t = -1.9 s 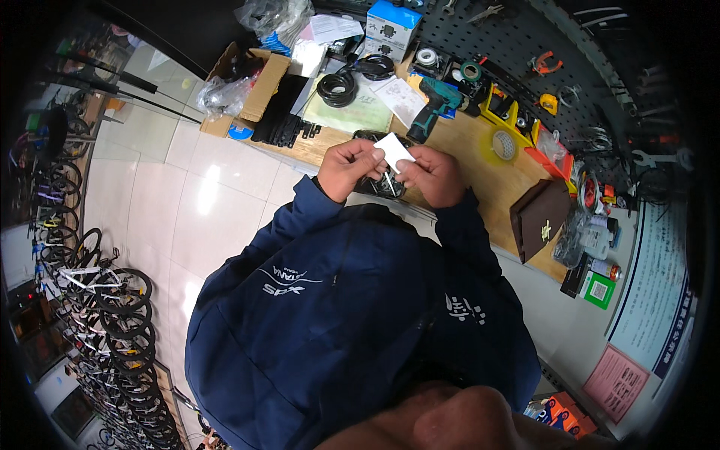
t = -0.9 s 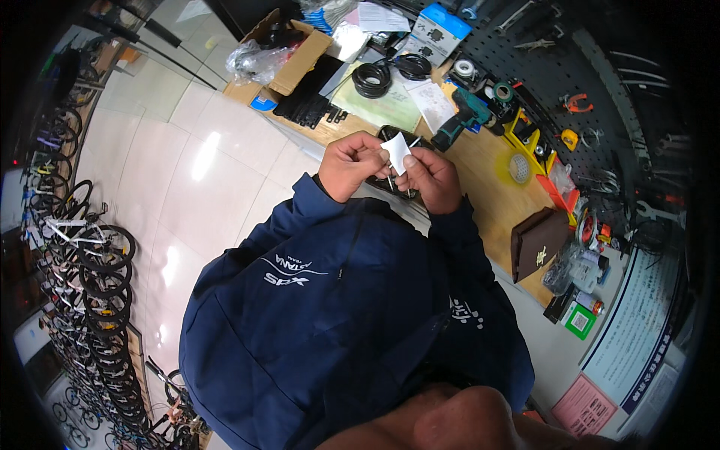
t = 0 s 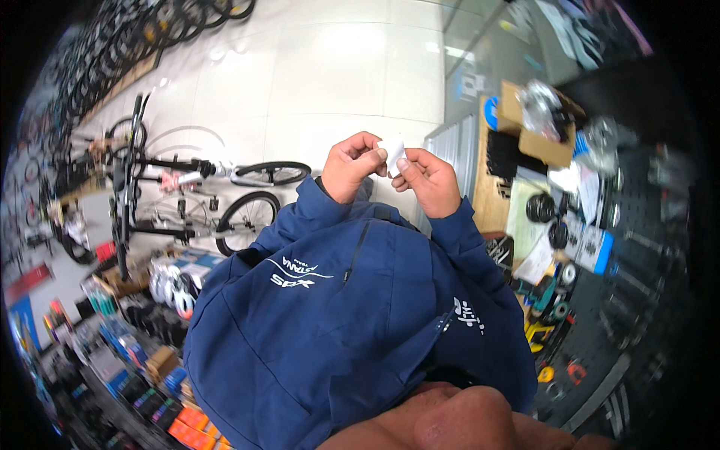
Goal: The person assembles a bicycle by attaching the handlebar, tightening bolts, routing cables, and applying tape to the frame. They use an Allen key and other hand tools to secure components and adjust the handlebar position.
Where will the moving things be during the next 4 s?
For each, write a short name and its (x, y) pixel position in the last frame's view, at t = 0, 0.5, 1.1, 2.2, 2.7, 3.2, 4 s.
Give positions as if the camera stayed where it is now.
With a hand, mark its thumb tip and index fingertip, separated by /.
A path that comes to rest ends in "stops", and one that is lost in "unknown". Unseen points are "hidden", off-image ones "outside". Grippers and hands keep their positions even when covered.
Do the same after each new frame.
white sticker backing sheet: (393, 155) (244, 97) (208, 88) (251, 138) (250, 149) hidden hidden
clear protective sticker: hidden hidden hidden hidden (235, 139) (224, 162) (228, 181)
left hand: (382, 151)/(384, 152) (245, 101)/(253, 102) (205, 93)/(214, 91) (251, 145)/(251, 141) (249, 155)/(248, 156) (225, 169)/(222, 176) (209, 164)/(208, 168)
right hand: (400, 162)/(396, 153) (248, 90)/(231, 87) (201, 81)/(193, 84) (246, 135)/(242, 138) (235, 137)/(231, 139) (221, 158)/(220, 162) (226, 179)/(227, 183)

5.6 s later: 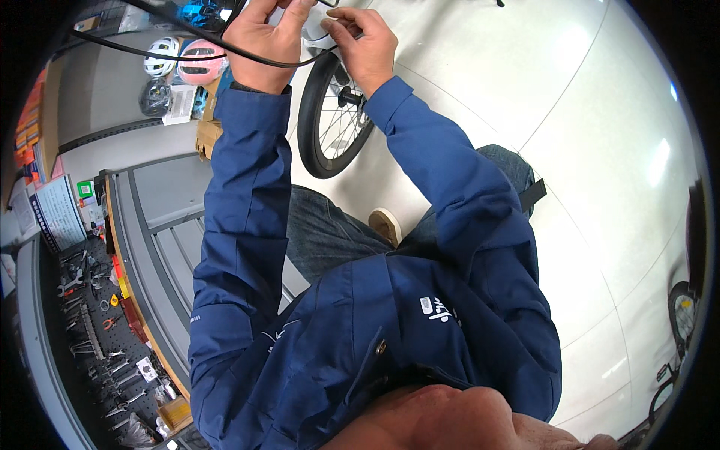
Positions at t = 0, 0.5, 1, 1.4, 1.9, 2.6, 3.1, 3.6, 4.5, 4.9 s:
left hand: outside outside (329, 25)/(270, 14) (324, 19)/(296, 6) (328, 16)/(296, 5) (335, 19)/(302, 8) (323, 77)/(308, 61) (291, 55)/(303, 55) (273, 59)/(286, 60) (268, 83)/(282, 82)
right hand: (331, 25)/(333, 10) (338, 32)/(334, 16) (338, 17)/(343, 4) (328, 9)/(333, 6) (334, 18)/(333, 4) (343, 20)/(336, 5) (364, 10)/(359, 6) (407, 81)/(413, 91) (284, 83)/(294, 84) (279, 79)/(289, 85)

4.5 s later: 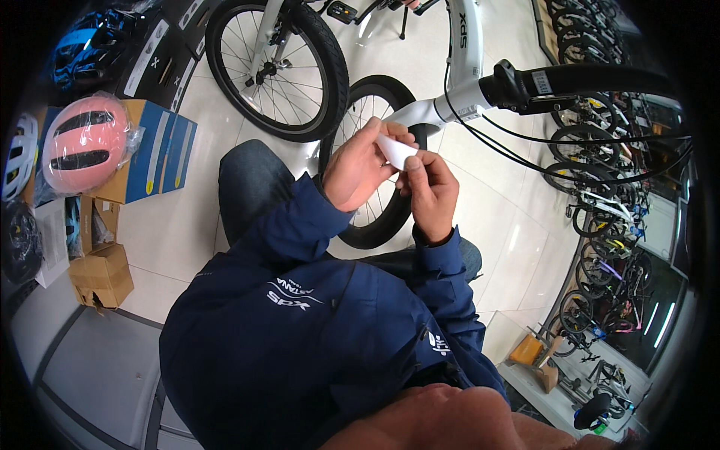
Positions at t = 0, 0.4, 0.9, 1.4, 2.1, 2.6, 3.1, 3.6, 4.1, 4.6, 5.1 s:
white sticker backing sheet: (396, 152) (398, 155) (393, 160) (390, 161) (398, 164) (453, 145) (505, 158) (505, 156) (505, 153) (506, 151) (437, 148)
clear protective sticker: hidden hidden hidden hidden (416, 173) (466, 81) (455, 83) (462, 90) (461, 91) hidden hidden
left hand: (377, 125)/(403, 131) (391, 160)/(399, 158) (393, 167)/(397, 166) (396, 169)/(397, 168) (393, 163)/(402, 164) (451, 152)/(460, 127) (497, 163)/(494, 153) (506, 166)/(502, 118) (504, 162)/(499, 138) (505, 157)/(499, 142) (450, 140)/(447, 124)
right hand: (410, 160)/(405, 159) (423, 158)/(410, 162) (417, 160)/(404, 163) (412, 170)/(415, 156) (430, 174)/(431, 167) (471, 71)/(471, 63) (454, 77)/(455, 74) (466, 88)/(464, 84) (463, 89)/(463, 78) (453, 56)/(458, 46) (466, 180)/(472, 174)

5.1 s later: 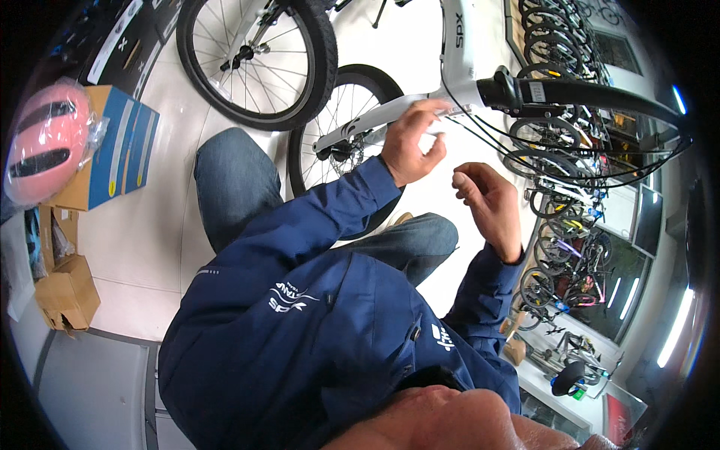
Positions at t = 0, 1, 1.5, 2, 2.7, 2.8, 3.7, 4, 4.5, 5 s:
white sticker backing sheet: (429, 142) (438, 138) (442, 136) (443, 138) (434, 137) (433, 140) (422, 133) (419, 131) (336, 134) (305, 137)
left hand: (442, 135)/(441, 120) (429, 134)/(426, 128) (437, 139)/(434, 131) (440, 143)/(434, 135) (431, 141)/(428, 132) (432, 140)/(430, 131) (436, 131)/(443, 104) (416, 135)/(423, 112) (335, 137)/(339, 133) (303, 139)/(306, 135)
right hand: (459, 174)/(462, 168) (505, 135)/(488, 122) stops

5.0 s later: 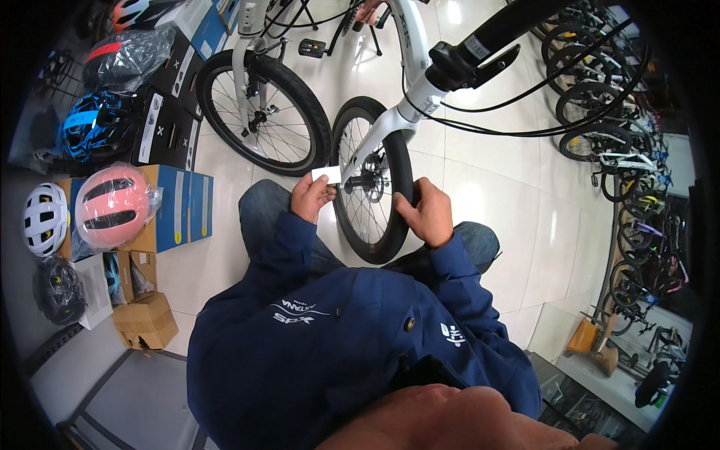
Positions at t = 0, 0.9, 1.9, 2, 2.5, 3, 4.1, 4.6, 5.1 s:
white sticker backing sheet: (326, 175) (355, 267) (631, 261) (624, 260) (626, 208) (635, 195) (624, 259) (628, 273) (633, 274)
left hand: (324, 178)/(327, 173) (352, 270)/(352, 269) (637, 257)/(631, 249) (638, 247)/(634, 234) (636, 165)/(632, 155) (616, 128)/(609, 122) (637, 202)/(636, 197) (647, 208)/(647, 203) (647, 217)/(647, 213)
right hand: (398, 197)/(416, 196) (423, 230)/(413, 233) (630, 265)/(623, 263) (628, 264)/(622, 262) (630, 214)/(624, 213) (637, 198)/(634, 197) (626, 261)/(622, 260) (629, 273)/(628, 273) (633, 274)/(634, 272)

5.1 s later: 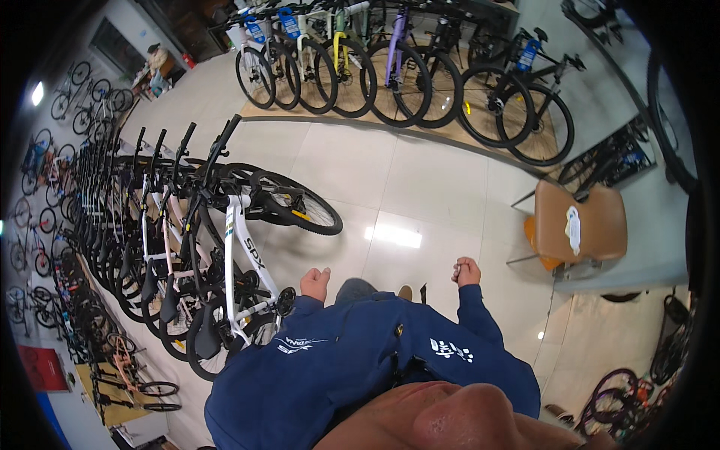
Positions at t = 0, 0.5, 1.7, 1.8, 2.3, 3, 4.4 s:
white sticker backing sheet: (458, 271) (414, 180) (303, 82) (298, 82) (255, 83) (201, 86) (180, 69)
left hand: (328, 270)/(319, 284) (322, 183)/(317, 195) (259, 124)/(261, 129) (254, 123)/(255, 128) (209, 123)/(210, 126) (177, 120)/(178, 123) (169, 81)/(168, 84)
right hand: (461, 265)/(457, 261) (418, 174)/(413, 171) (305, 81)/(302, 82) (299, 81)/(296, 82) (256, 83)/(253, 83) (202, 85)/(199, 86) (180, 67)/(180, 69)

